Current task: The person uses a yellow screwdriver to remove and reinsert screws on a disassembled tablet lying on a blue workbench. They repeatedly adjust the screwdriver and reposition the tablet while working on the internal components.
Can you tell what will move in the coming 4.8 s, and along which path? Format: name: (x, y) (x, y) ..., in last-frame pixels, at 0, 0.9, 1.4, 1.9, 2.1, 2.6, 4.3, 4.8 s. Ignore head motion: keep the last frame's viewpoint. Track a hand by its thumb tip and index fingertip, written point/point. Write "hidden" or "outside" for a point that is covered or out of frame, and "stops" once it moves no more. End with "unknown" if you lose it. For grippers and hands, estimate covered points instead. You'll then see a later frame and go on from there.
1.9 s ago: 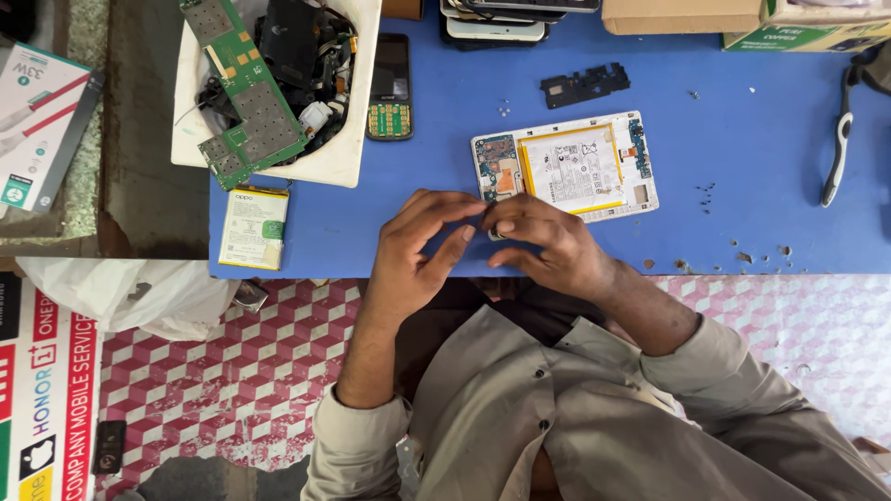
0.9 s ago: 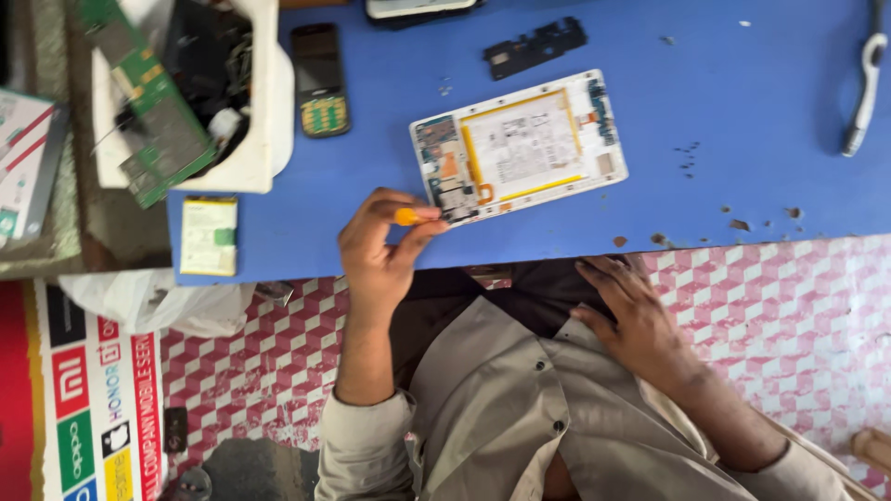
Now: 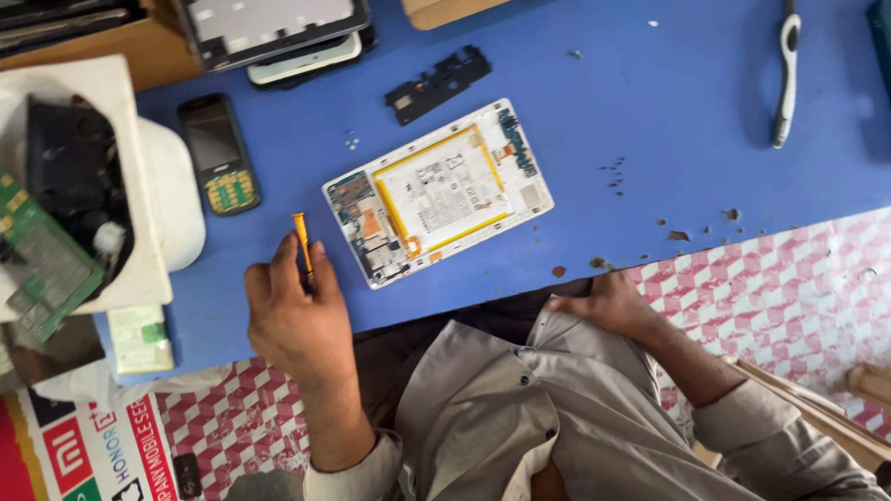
left hand: (316, 246)/(290, 239) (379, 421)/(381, 416) (414, 404)/(387, 397) (326, 373)/(370, 348) (322, 352)/(368, 327) (324, 361)/(366, 334) (397, 318)/(379, 305) unknown
right hand: (554, 305)/(570, 268) (582, 300)/(583, 301) (582, 295)/(578, 301) (576, 257)/(568, 270) (576, 248)/(567, 263) (575, 246)/(558, 262) (665, 370)/(632, 360) (636, 335)/(626, 317)

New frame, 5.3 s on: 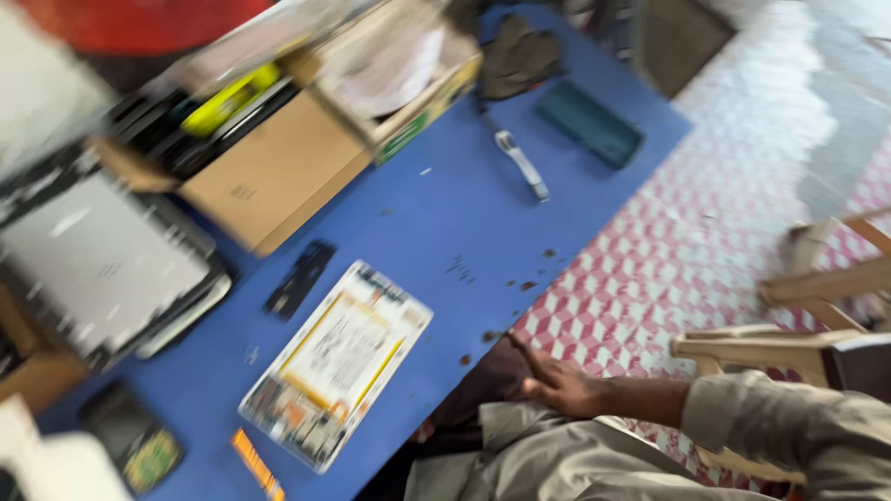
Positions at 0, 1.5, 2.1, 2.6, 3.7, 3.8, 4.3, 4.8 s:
yellow precision screwdriver: (260, 468) outside outside outside outside outside outside hidden
left hand: (338, 463)/(311, 470) outside outside outside outside/(254, 489) outside/(252, 488) outside/(238, 492) outside/(250, 484)
right hand: (532, 380)/(521, 335) (516, 451)/(479, 394) outside/(390, 427) (368, 451)/(346, 404) (302, 495)/(250, 487) (301, 498)/(248, 490) outside outside

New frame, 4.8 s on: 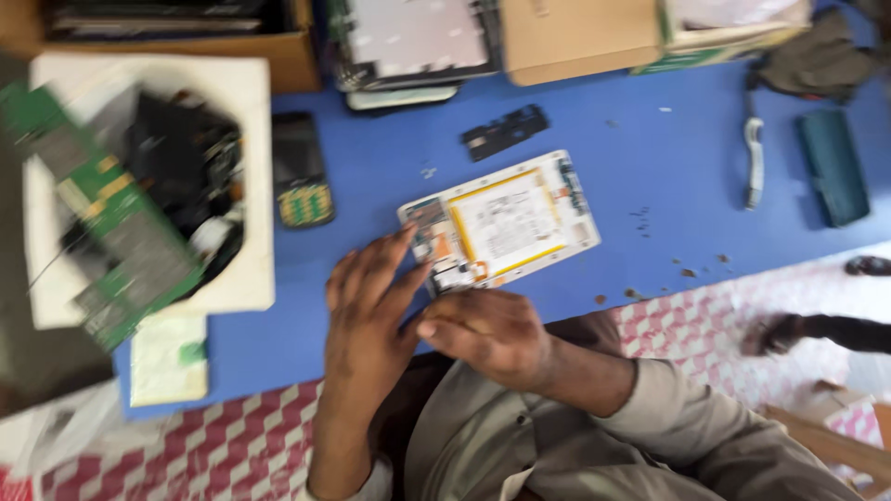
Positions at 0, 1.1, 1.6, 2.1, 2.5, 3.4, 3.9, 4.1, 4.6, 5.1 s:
yellow precision screwdriver: hidden hidden hidden hidden (440, 342) hidden hidden hidden (455, 299) (511, 256)
left hand: (426, 310)/(425, 265) (448, 339)/(422, 271) (453, 344)/(422, 272) (454, 336)/(420, 273) (446, 346)/(419, 270) (460, 361)/(419, 280) (456, 361)/(417, 280) (456, 361)/(419, 279) (448, 343)/(419, 278) (430, 322)/(419, 283)
right hand: (439, 338)/(428, 324) (443, 314)/(444, 312) (441, 314)/(448, 304) (431, 347)/(433, 332) (437, 364)/(428, 358) (435, 340)/(439, 328) (432, 337)/(435, 337) (435, 351)/(441, 338) (454, 299)/(460, 269) (505, 247)/(535, 211)

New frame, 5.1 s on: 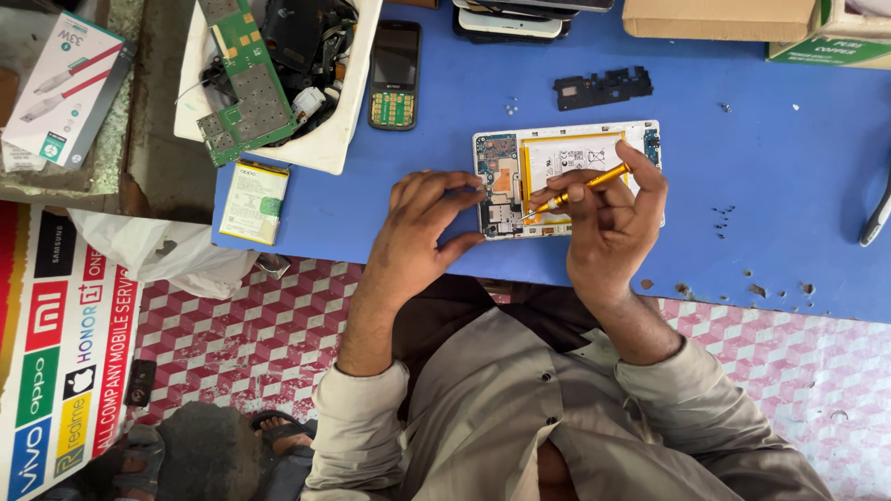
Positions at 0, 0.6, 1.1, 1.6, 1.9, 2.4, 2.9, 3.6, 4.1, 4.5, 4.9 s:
yellow precision screwdriver: (576, 192) (573, 192) (572, 193) (572, 194) (589, 195) (612, 178) (607, 176) (596, 176) (597, 187) (595, 187) (581, 192)
left hand: (481, 243)/(480, 201) (466, 236)/(478, 213) (464, 245)/(477, 214) (465, 249)/(476, 215) (473, 225)/(470, 186) (490, 202)/(476, 141) (493, 216)/(479, 138) (491, 217)/(468, 106) (473, 201)/(462, 118) (481, 219)/(462, 137) (482, 222)/(465, 134)
right hand: (574, 182)/(615, 150) (570, 185)/(604, 148) (570, 186)/(605, 150) (569, 193)/(606, 153) (584, 192)/(626, 153) (611, 173)/(657, 137) (611, 169)/(655, 134) (590, 175)/(638, 125) (593, 183)/(649, 134) (581, 189)/(654, 133) (560, 205)/(634, 141)

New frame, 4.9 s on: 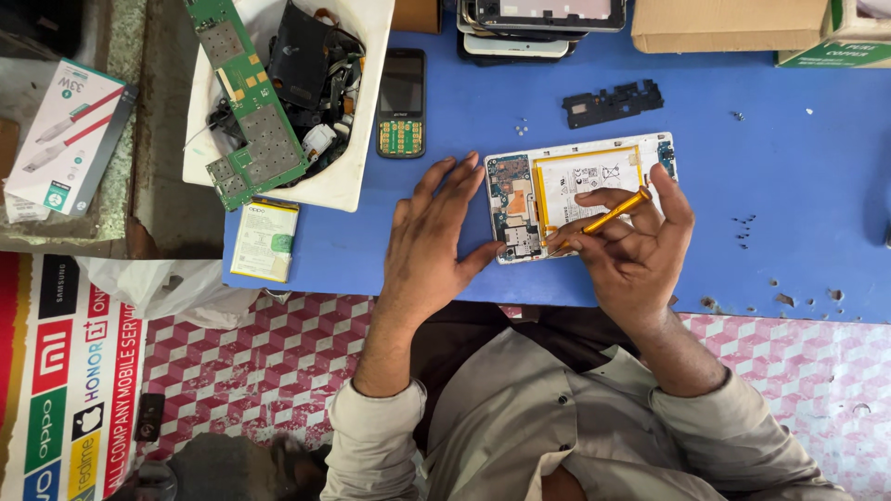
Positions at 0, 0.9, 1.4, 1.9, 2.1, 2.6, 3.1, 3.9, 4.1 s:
yellow precision screwdriver: (600, 223) (579, 219) (577, 241) (584, 244) (583, 249) (579, 245) (577, 234) stops
left hand: (498, 252)/(479, 167) (505, 268)/(488, 190) (508, 283)/(512, 220) (507, 294)/(498, 288) (513, 296)/(502, 284) (521, 299)/(499, 284) (526, 298)/(493, 279) (531, 331)/(502, 276) (525, 319)/(503, 272)
right hand: (577, 235)/(655, 173) (564, 229)/(622, 180) (562, 243)/(615, 197) (570, 251)/(627, 193) (570, 253)/(625, 193) (568, 248)/(621, 191) (567, 239)/(617, 180) (565, 238)/(614, 181) (556, 240)/(604, 195)

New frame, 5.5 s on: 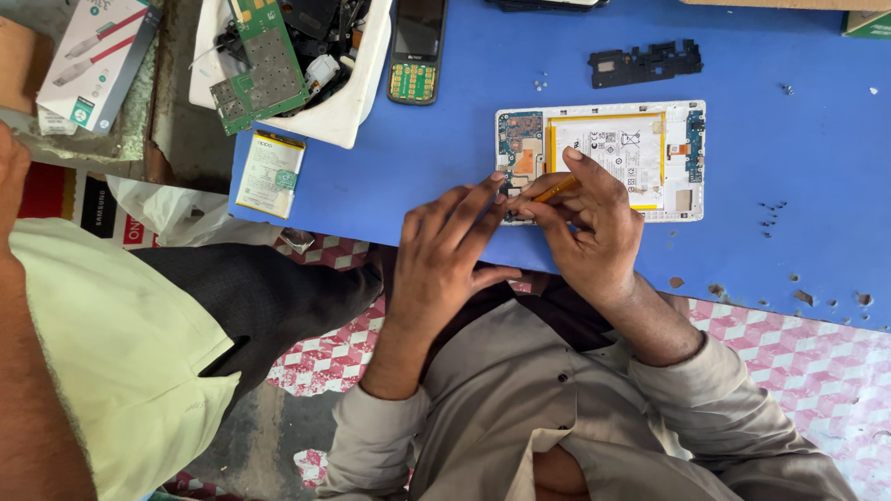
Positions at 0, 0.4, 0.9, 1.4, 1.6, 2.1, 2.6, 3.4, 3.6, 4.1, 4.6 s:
yellow precision screwdriver: (548, 193) (531, 204) (519, 212) (515, 213) (515, 214) (506, 213) hidden hidden hidden hidden hidden
left hand: (516, 278)/(500, 202) (495, 276)/(498, 209) stops
right hand: (531, 201)/(575, 152) (518, 208)/(549, 169) (507, 216)/(529, 189) (501, 218)/(523, 192) (501, 219)/(521, 193) (498, 220)/(511, 197) (483, 223)/(499, 195) (476, 245)/(484, 221) (487, 231)/(485, 226) (498, 224)/(496, 221) (487, 233)/(485, 224)

